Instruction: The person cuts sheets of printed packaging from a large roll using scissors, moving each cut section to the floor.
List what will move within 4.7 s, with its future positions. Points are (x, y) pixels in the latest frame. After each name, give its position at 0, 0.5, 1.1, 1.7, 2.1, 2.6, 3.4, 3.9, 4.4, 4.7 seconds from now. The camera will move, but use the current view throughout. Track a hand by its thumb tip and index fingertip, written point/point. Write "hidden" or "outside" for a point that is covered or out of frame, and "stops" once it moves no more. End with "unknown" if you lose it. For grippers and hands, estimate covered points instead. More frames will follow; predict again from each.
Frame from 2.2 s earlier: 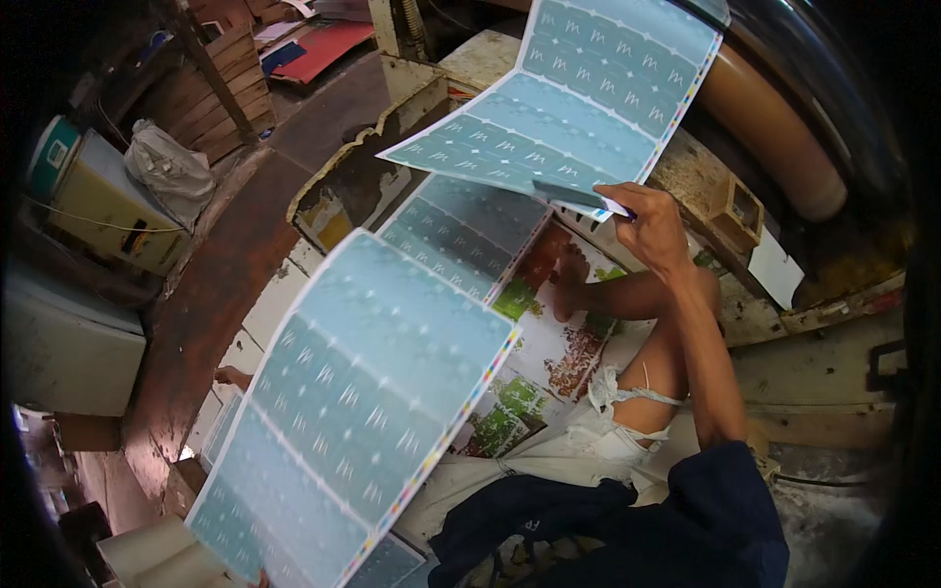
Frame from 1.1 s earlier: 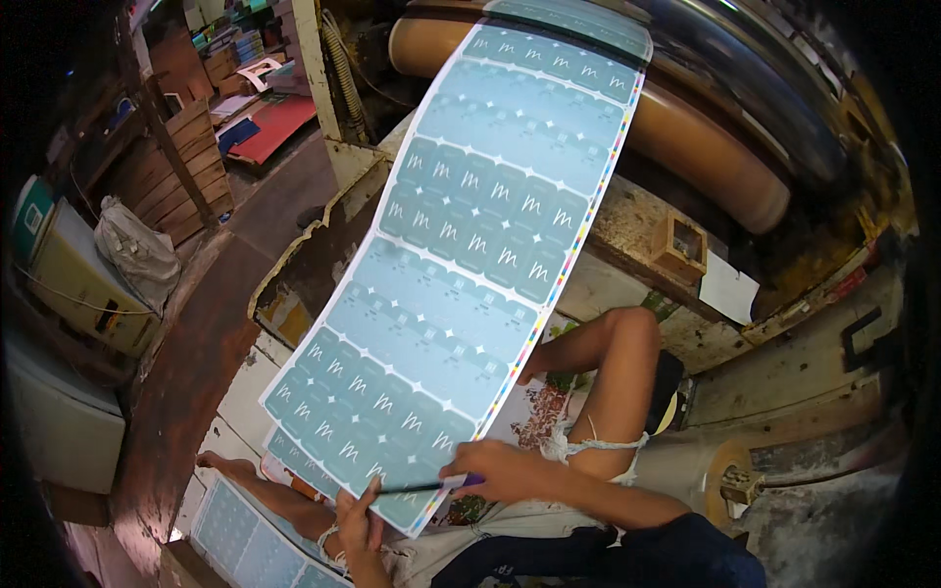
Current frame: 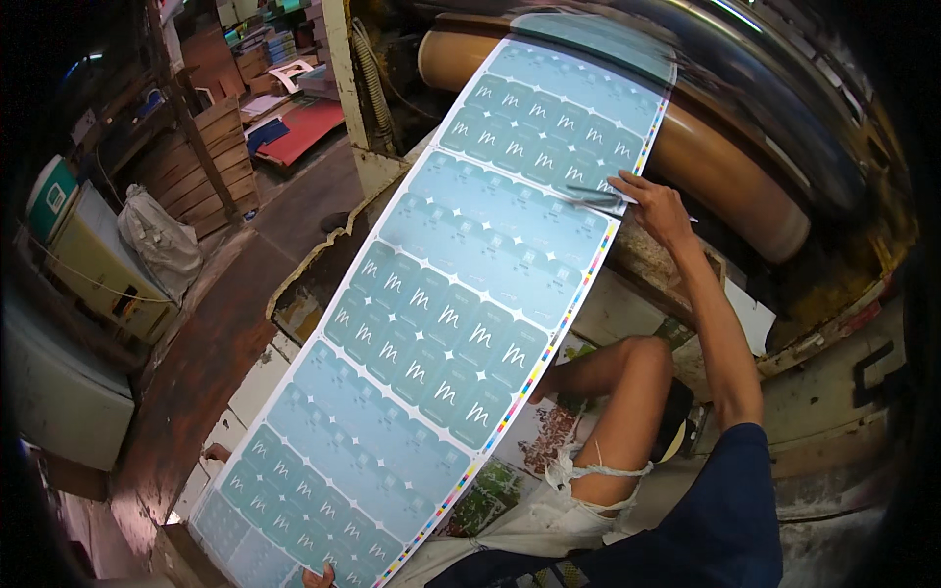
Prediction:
purple-handled knife: (606, 196) (575, 192) (557, 195) (527, 318) (494, 398) (761, 325) (770, 264) (744, 233) (646, 215) (689, 178)
blue printed packaging sheet: (412, 375) (381, 406) (441, 323) (373, 410) stops
blue printed packaging sheet: (556, 121) (550, 121) (554, 122) (544, 192) (528, 194) (529, 218) (612, 125) (537, 244) (456, 323) (467, 328)
blue printed packaging sheet: hidden hidden hidden hidden hidden hidden hidden (561, 92) (557, 107) (549, 109)
left hand: (333, 569)/(317, 554) (295, 550)/(282, 541) (361, 491)/(335, 487) (404, 492)/(346, 470) (424, 339)/(432, 328) (420, 411)/(400, 394) (447, 378)/(427, 374) (327, 541)/(317, 521) (314, 582)/(310, 568) outside/(309, 577)
right hand: (641, 202)/(612, 171) (599, 215)/(586, 201) (567, 211)/(575, 213) (561, 323)/(555, 313) (533, 398)/(517, 362) (721, 325)/(720, 339) (770, 236)/(765, 248) (750, 214)/(738, 214) (648, 202)/(637, 209) (667, 191)/(666, 160)

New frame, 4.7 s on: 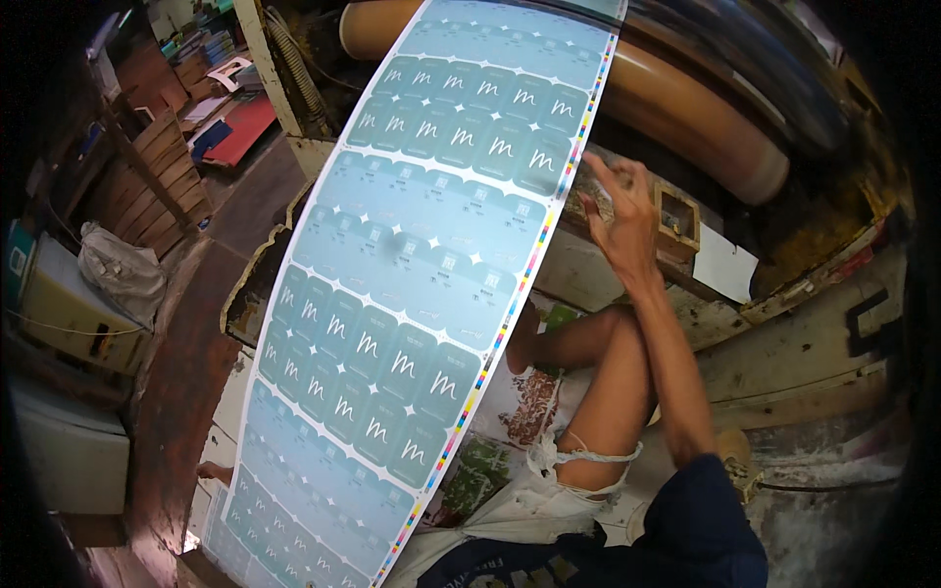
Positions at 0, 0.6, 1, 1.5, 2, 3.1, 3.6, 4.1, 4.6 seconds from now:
purple-handled knife: (623, 179) (523, 165) (464, 232) (433, 265) (422, 329) (623, 163) (629, 117) (570, 136) (473, 209)
blue printed packaging sheet: (368, 390) (333, 425) (341, 400) (350, 401) (348, 414) (348, 414) hidden hidden hidden
blue printed packaging sheet: (482, 91) (496, 95) (477, 137) (462, 168) (456, 211) (434, 266) (434, 266) (398, 329) (320, 433)
blue printed packaging sheet: hidden hidden hidden hidden hidden (524, 59) (515, 55) (519, 74) (464, 138)
left hand: outside/(309, 577) (292, 582)/(282, 569) (304, 513)/(296, 507) (341, 490)/(283, 497) (365, 493)/(326, 481) (345, 472)/(328, 457) (327, 500)/(313, 486) (313, 541)/(293, 530) (291, 522)/(278, 513)
right hand: (596, 197)/(590, 161) (542, 179)/(536, 169) (480, 252)/(501, 244) (456, 292)/(474, 256) (462, 351)/(472, 328) (626, 144)/(622, 140) (601, 141)/(608, 126) (599, 160)/(584, 133) (508, 228)/(494, 222)

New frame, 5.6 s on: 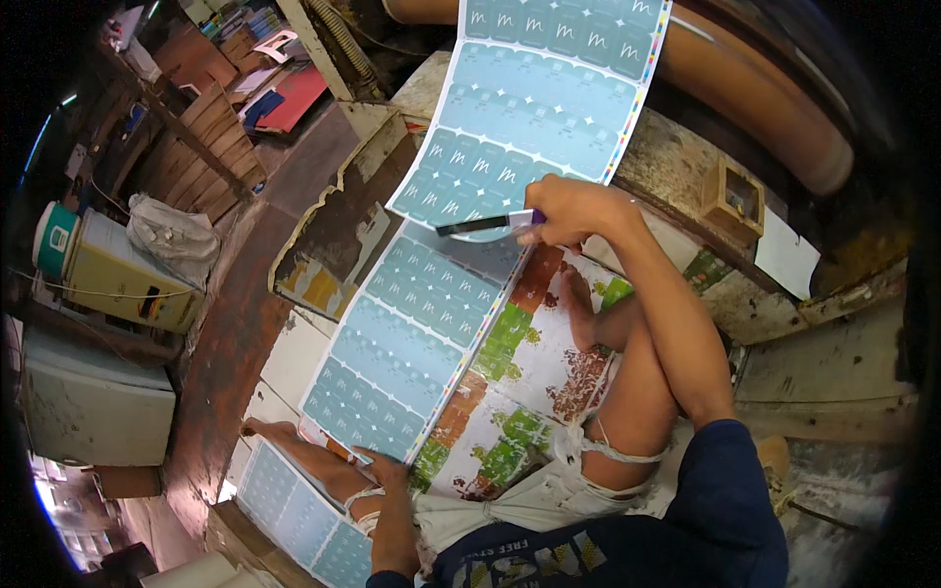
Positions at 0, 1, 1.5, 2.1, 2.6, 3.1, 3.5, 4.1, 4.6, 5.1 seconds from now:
purple-handled knife: (497, 222) (513, 205) (689, 105) (682, 105) (687, 89) (619, 113) (592, 125) (531, 187) (512, 209) (493, 235)
blue printed packaging sheet: (537, 106) (516, 159) (513, 183) (480, 239) (459, 279) (432, 313) (416, 328) (409, 338) (365, 364) (365, 364)
blue printed packaging sheet: hidden hidden outside (581, 11) (569, 31) (576, 43) (569, 57) (539, 92) (548, 114) (536, 133)
left hand: (403, 454)/(351, 450) (450, 361)/(447, 349) (431, 398)/(423, 385) (388, 454)/(383, 439) (364, 486)/(355, 468) (348, 503)/(334, 490) (341, 475)/(331, 465) (358, 444)/(339, 436) outside outside/(238, 568)
right hand: (528, 240)/(545, 226) (538, 221)/(520, 211) (689, 90)/(682, 94) (682, 97)/(675, 96) (677, 101)/(681, 69) (647, 135)/(627, 108) (615, 145)/(614, 138) (556, 216)/(575, 202) (544, 235)/(567, 212) (523, 252)/(544, 227)

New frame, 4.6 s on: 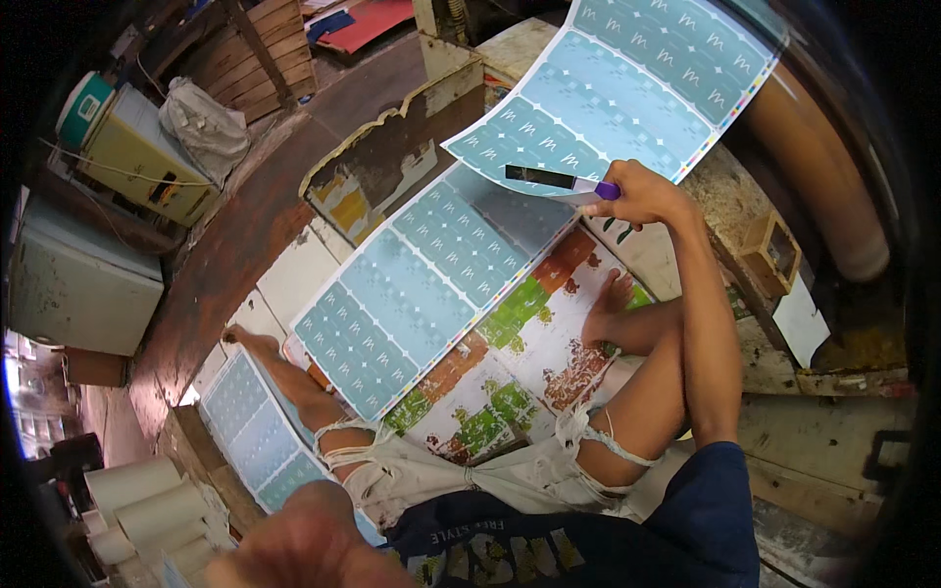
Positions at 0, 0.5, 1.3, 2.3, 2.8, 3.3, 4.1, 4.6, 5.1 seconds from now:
purple-handled knife: (566, 181) (541, 201) (527, 251) (768, 103) (722, 109) (646, 130) (574, 165) (550, 201) (475, 317)
blue printed packaging sheet: (625, 103) (609, 117) (607, 129) (688, 63) (588, 158) (404, 293) (435, 283) stops
blue printed packaging sheet: hidden hidden outside (675, 23) (690, 26) (639, 56) (621, 107) (613, 112) (580, 136)
left hand: outside/(336, 586) (296, 532)/(220, 483) (444, 331)/(445, 319) (378, 416)/(377, 401) (363, 425)/(349, 433) (301, 433)/(294, 432) (388, 397)/(339, 378) (398, 402)/(343, 381) (438, 289)/(467, 287)
right hand: (591, 214)/(617, 199) (567, 224)/(592, 207) (545, 260)/(546, 259) (749, 121)/(755, 109) (741, 129)/(727, 99) (674, 157)/(663, 140) (592, 189)/(607, 182) (574, 224)/(594, 217) (519, 331)/(538, 316)

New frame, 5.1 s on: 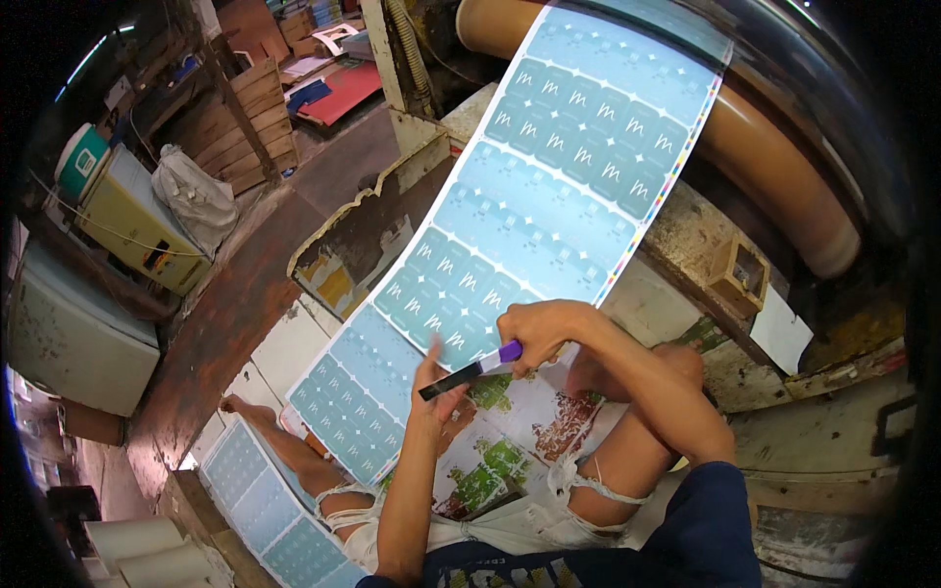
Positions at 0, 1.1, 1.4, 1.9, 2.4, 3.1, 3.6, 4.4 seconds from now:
purple-handled knife: (473, 369) (709, 148) (691, 189) (671, 207) (638, 176) (593, 199) (566, 212) (511, 334)
blue printed packaging sheet: (556, 191) (516, 253) (483, 296) (448, 344) (438, 337) (398, 357) (422, 336) (374, 379)
blue printed packaging sheet: hidden (629, 52) (618, 78) (593, 110) (611, 93) (593, 127) (592, 149) (567, 191)
left hand: (434, 346)/(461, 343) (390, 429)/(379, 413) (354, 470)/(349, 453) (327, 503)/(322, 485) (324, 502)/(310, 481) (309, 467)/(300, 455) (359, 442)/(313, 426) (443, 378)/(424, 374)
right hand: (516, 378)/(532, 362) (714, 145)/(706, 141) (697, 181)/(691, 179) (665, 229)/(665, 221) (672, 208)/(649, 169) (611, 222)/(620, 226) (577, 238)/(597, 240) (554, 352)/(570, 336)

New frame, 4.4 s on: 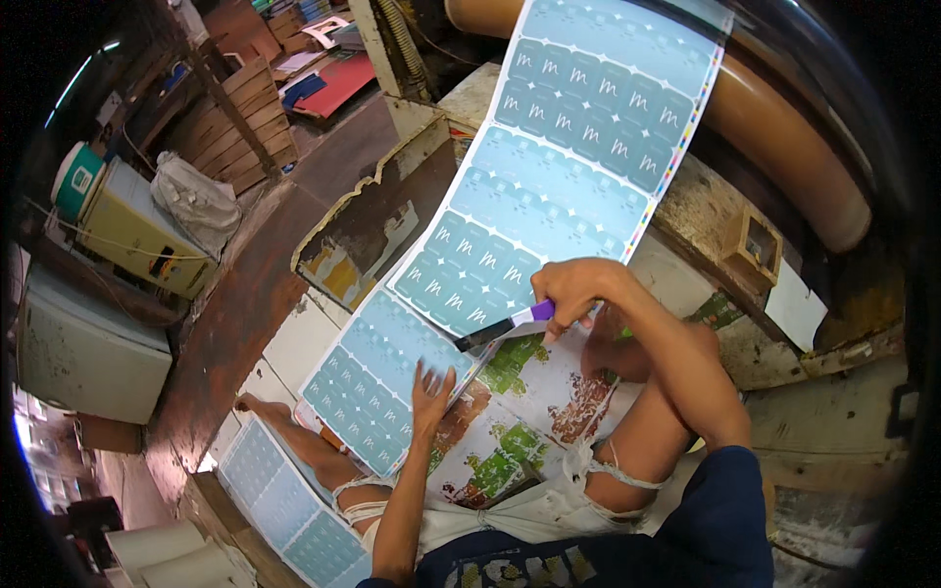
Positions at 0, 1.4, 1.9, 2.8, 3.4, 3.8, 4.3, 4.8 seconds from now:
purple-handled knife: (507, 323) (693, 144) (653, 144) (582, 170) (581, 182) (551, 218) (519, 296) (544, 224)
blue printed packaging sheet: (559, 169) (518, 234) (492, 275) (394, 355) (434, 323) (407, 336) stops
blue printed packaging sheet: hidden (614, 41) (612, 54) (581, 89) (585, 118) (572, 134) (576, 159) (556, 192)
left hand: (444, 370)/(426, 366) (366, 437)/(345, 411) (352, 468)/(339, 460) (306, 465)/(297, 463) (363, 413)/(330, 408) (463, 387)/(445, 354) (445, 317)/(497, 310) (455, 356)/(457, 344)
right hand: (553, 340)/(570, 323) (702, 140)/(699, 135) (682, 155)/(664, 115) (608, 196)/(609, 196) (592, 207)/(597, 205) (575, 239)/(587, 238) (552, 317)/(573, 301) (563, 241)/(553, 233)

